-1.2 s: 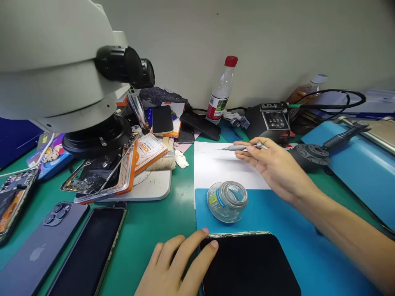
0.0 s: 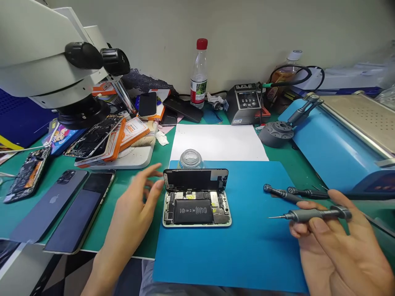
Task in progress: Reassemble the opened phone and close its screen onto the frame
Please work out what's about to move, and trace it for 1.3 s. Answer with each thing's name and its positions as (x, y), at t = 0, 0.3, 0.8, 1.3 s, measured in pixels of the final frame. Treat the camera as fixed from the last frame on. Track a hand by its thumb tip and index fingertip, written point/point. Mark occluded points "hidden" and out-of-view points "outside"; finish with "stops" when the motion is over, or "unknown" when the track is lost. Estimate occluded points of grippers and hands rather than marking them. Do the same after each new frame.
gray precision screwdriver: (310, 215) (242, 207) (223, 200) (227, 202)
left hand: (159, 180)/(158, 169) (203, 231)/(206, 201) (196, 221)/(203, 211) (194, 222)/(201, 209)
right hand: (306, 217)/(330, 188) (246, 202)/(258, 176) (225, 193)/(238, 170) (225, 197)/(244, 172)

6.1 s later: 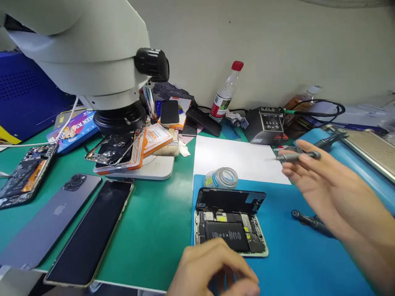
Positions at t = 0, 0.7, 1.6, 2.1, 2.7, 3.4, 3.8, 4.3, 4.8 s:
gray precision screwdriver: (293, 157) (279, 247) (277, 244) stops
right hand: (291, 152)/(292, 142) (290, 247)/(298, 215) (290, 242)/(292, 210) (285, 236)/(285, 207) (286, 235)/(283, 205) (286, 235)/(281, 205) (285, 235)/(281, 205) (285, 236)/(283, 207) (285, 237)/(284, 208)

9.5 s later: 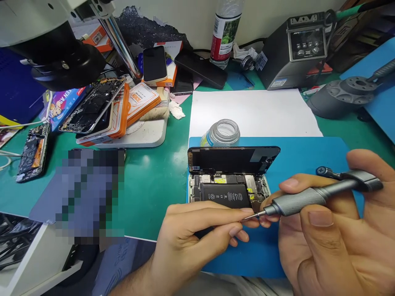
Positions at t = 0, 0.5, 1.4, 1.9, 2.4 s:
gray precision screwdriver: (302, 201) (295, 202) (295, 204) (292, 202) (289, 201)
left hand: (243, 227)/(260, 210) (244, 229)/(263, 218) (247, 237)/(267, 224) (245, 238)/(270, 221) (246, 242)/(273, 226)
right hand: (297, 190)/(354, 149) (291, 194)/(339, 149) (287, 195)/(332, 153) (290, 193)/(319, 152) (289, 190)/(312, 151)

